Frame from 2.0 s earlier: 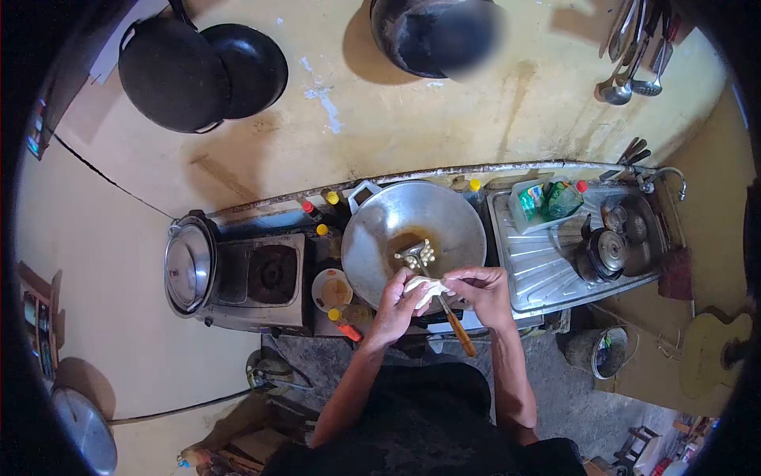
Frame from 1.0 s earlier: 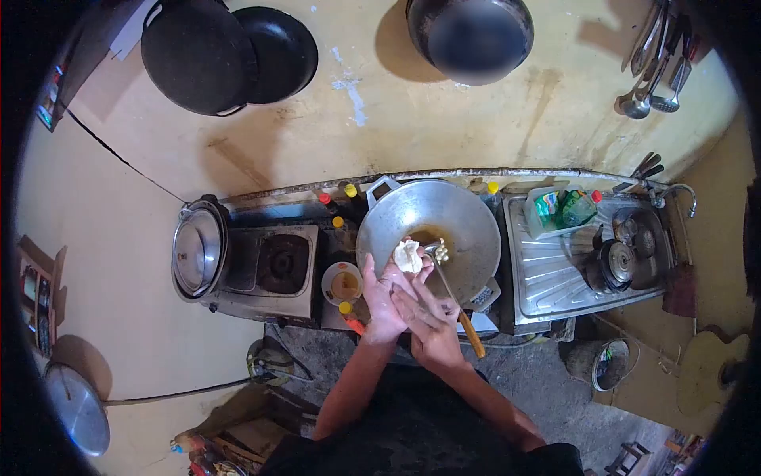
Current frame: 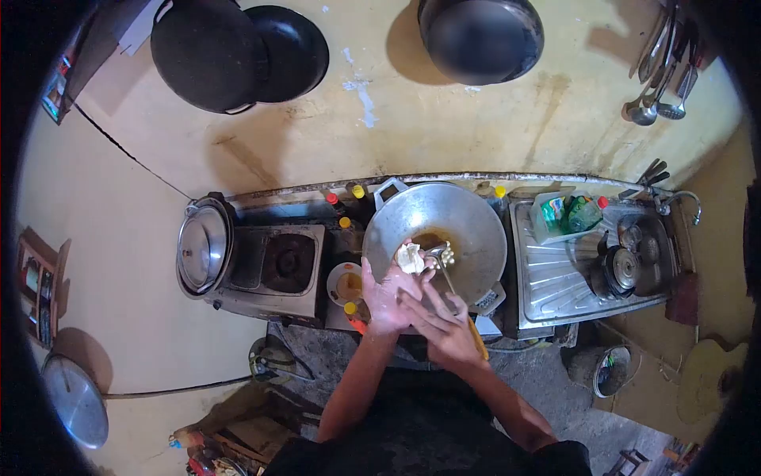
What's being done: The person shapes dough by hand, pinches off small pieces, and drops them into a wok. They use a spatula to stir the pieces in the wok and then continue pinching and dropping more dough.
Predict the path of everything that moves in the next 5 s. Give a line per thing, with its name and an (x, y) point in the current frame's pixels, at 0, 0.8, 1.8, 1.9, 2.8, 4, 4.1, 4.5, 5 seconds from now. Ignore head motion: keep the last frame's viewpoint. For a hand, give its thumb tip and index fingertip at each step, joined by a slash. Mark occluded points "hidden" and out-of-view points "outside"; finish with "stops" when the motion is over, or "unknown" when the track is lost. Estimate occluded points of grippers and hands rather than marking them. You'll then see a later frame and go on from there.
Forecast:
lump of white dough: (410, 257) (434, 276) (419, 269) (423, 264) (418, 264) (419, 262) (415, 261) (402, 250) (440, 278)
small dough piece: hidden hidden (456, 299) (433, 308) hidden hidden hidden (416, 288) hidden
left hand: (362, 258)/(414, 242) (436, 276)/(439, 263) (400, 258)/(419, 257) (396, 257)/(426, 255) (373, 264)/(421, 250) (368, 266)/(421, 251) (366, 264)/(418, 248) (361, 254)/(402, 234) (442, 273)/(444, 269)
right hand: (435, 330)/(405, 308) (484, 289)/(483, 269) (464, 304)/(460, 292) (443, 315)/(434, 301) (428, 327)/(407, 301) (434, 323)/(407, 300) (435, 327)/(407, 305) (450, 313)/(427, 290) (460, 291)/(462, 265)

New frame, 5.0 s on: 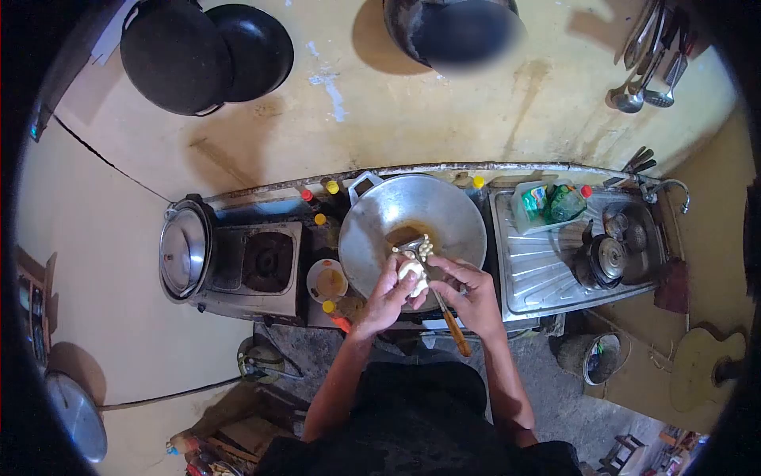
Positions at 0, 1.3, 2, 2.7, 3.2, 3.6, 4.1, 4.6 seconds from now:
lump of white dough: (413, 276) (378, 269) (368, 274) (375, 269) (377, 275) (402, 304) (390, 289) (376, 266)
left hand: (414, 271)/(417, 266) (341, 267)/(379, 254) (327, 279)/(370, 262) (337, 274)/(374, 257) (373, 270)/(378, 259) (405, 296)/(410, 291) (385, 282)/(388, 274) (346, 267)/(378, 258)
right hand: (434, 289)/(434, 262) (398, 335)/(373, 312) (386, 340)/(359, 314) (391, 344)/(365, 323) (436, 294)/(432, 278) (414, 299)/(409, 289) (413, 310)/(409, 304) (401, 324)/(378, 300)

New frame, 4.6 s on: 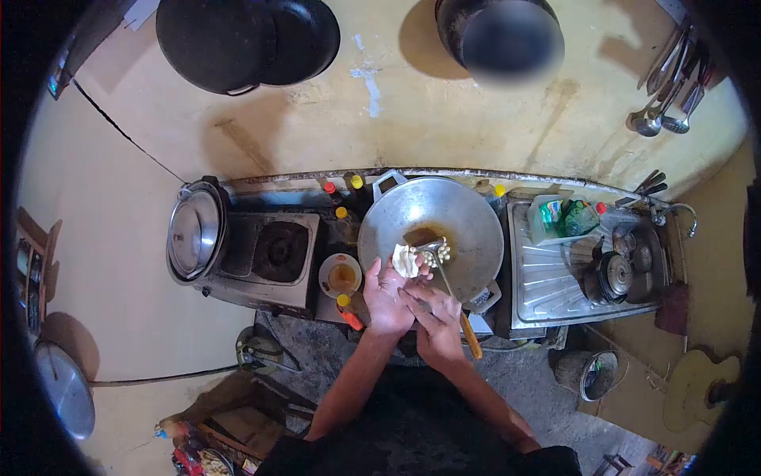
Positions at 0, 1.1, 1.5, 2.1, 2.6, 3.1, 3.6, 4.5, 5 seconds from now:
lump of white dough: (405, 261) (406, 249) (385, 241) (436, 288) (398, 269) (392, 255) (404, 256) (379, 244) (429, 295)
small dough piece: hidden (406, 294) (424, 287) hidden hidden hidden hidden hidden hidden
left hand: (374, 260)/(408, 253) (358, 251)/(408, 234) (358, 238)/(385, 224) (440, 287)/(442, 279) (385, 262)/(401, 261) (354, 256)/(397, 245) (359, 257)/(407, 248) (360, 242)/(378, 231) (431, 289)/(433, 283)
right hand: (424, 321)/(405, 294) (429, 317)/(410, 288) (457, 313)/(444, 284) (448, 285)/(444, 270) (449, 295)/(441, 283) (425, 325)/(400, 308) (419, 320)/(396, 296) (465, 305)/(454, 279) (439, 290)/(437, 270)

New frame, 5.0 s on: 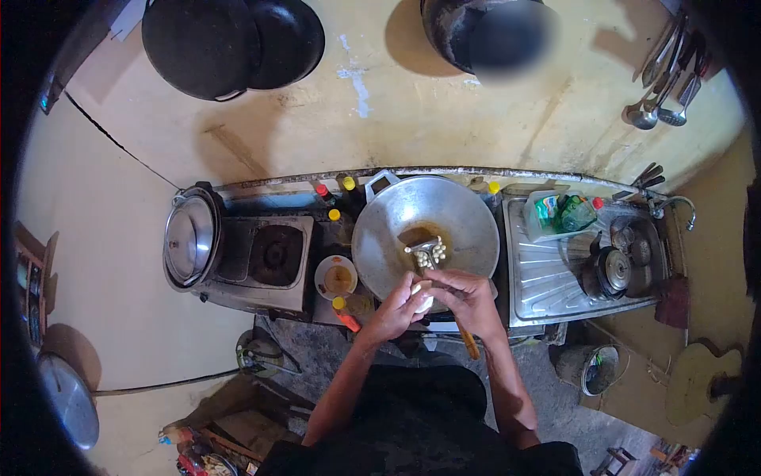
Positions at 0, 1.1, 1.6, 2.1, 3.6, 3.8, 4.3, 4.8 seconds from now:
lump of white dough: (422, 297) (420, 295) (396, 257) (378, 255) (358, 239) (400, 269) (415, 283) (401, 272)
left hand: (424, 291)/(427, 285) (415, 289)/(416, 292) (370, 254)/(401, 249) (344, 255)/(381, 248) (347, 229)/(354, 224) (390, 258)/(400, 256) (416, 272)/(417, 272) (391, 257)/(402, 258)
right hand: (432, 293)/(430, 273) (445, 285)/(443, 278) (413, 307)/(409, 299) (406, 330)/(385, 301) (459, 263)/(458, 247) (426, 275)/(424, 253) (426, 282)/(422, 270) (445, 285)/(438, 274)

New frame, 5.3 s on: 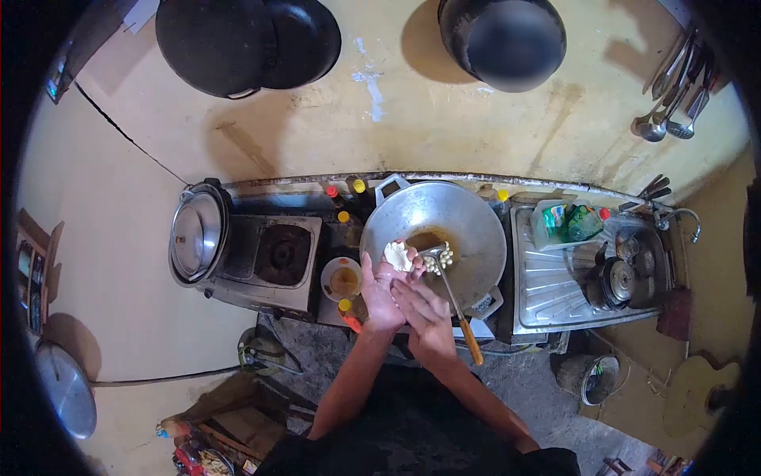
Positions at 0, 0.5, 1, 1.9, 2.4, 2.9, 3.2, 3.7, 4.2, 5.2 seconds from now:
lump of white dough: (397, 256) (393, 255) (399, 253) (427, 250) (428, 226) (453, 323) (453, 316) (412, 272) (386, 259) (373, 254)
small dough piece: (424, 297) (402, 299) hidden hidden hidden hidden hidden hidden hidden hidden
small dough piece: hidden hidden hidden hidden hidden hidden hidden (439, 300) (387, 305) hidden
left hand: (363, 253)/(403, 244) (355, 256)/(397, 244) (356, 255)/(403, 242) (387, 247)/(430, 239) (416, 217)/(434, 215) (454, 305)/(457, 309) (452, 305)/(453, 308) (387, 264)/(417, 262) (350, 259)/(392, 247) (328, 261)/(374, 244)
right hand: (415, 320)/(394, 294) (423, 323)/(404, 292) (414, 325)/(390, 296) (444, 324)/(424, 291) (555, 288)/(559, 268) (460, 320)/(459, 302) (465, 310)/(463, 300) (446, 308)/(439, 296) (411, 334)/(390, 302) (384, 330)/(358, 300)

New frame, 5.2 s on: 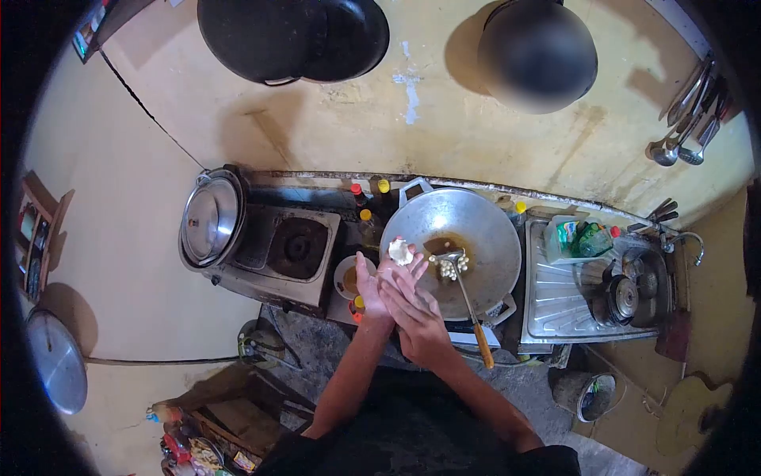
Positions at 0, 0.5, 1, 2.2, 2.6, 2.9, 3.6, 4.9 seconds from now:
lump of white dough: (401, 251) (368, 215) (441, 295) (461, 290) (431, 256) (426, 250) (419, 246) (396, 239)
left hand: (355, 254)/(403, 241) (329, 221)/(364, 198) (430, 277)/(449, 284) (447, 281)/(450, 287) (408, 253)/(434, 242) (393, 250)/(428, 235) (375, 246)/(421, 232) (344, 250)/(393, 225)
right hand: (407, 326)/(386, 294) (484, 272)/(478, 242) (464, 304)/(466, 282) (490, 282)/(489, 275) (450, 311)/(444, 300) (436, 320)/(422, 297) (424, 321)/(408, 291) (431, 311)/(406, 285)

